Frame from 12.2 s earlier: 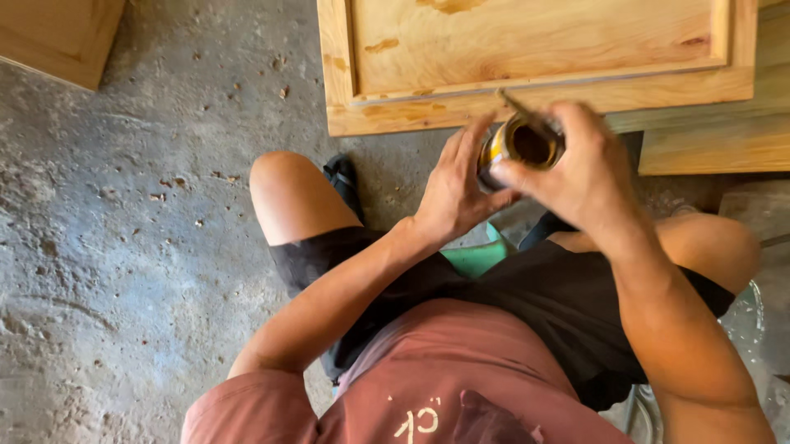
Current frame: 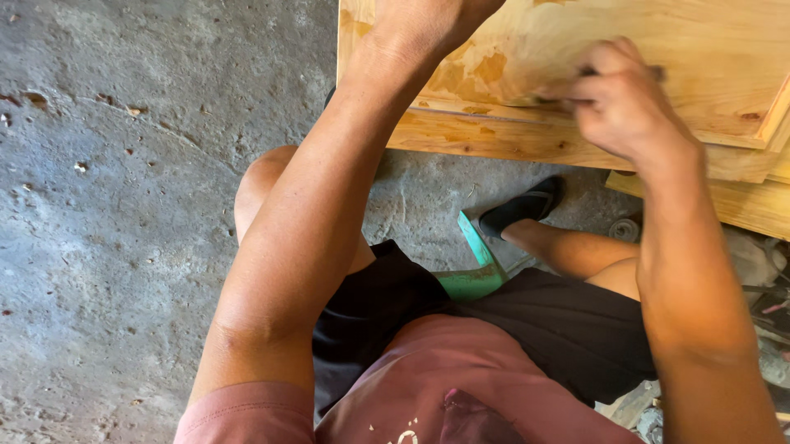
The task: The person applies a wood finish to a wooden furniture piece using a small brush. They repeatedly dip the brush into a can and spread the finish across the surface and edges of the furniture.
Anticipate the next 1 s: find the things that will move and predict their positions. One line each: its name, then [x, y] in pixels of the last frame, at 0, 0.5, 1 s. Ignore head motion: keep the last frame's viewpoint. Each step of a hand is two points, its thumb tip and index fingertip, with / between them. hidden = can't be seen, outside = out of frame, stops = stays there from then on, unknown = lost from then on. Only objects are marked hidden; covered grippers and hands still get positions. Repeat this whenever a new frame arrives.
small thin brush: [588, 89] [625, 75] hidden
right hand: [570, 94]/[542, 89] [639, 89]/[627, 71] [671, 28]/[650, 24]

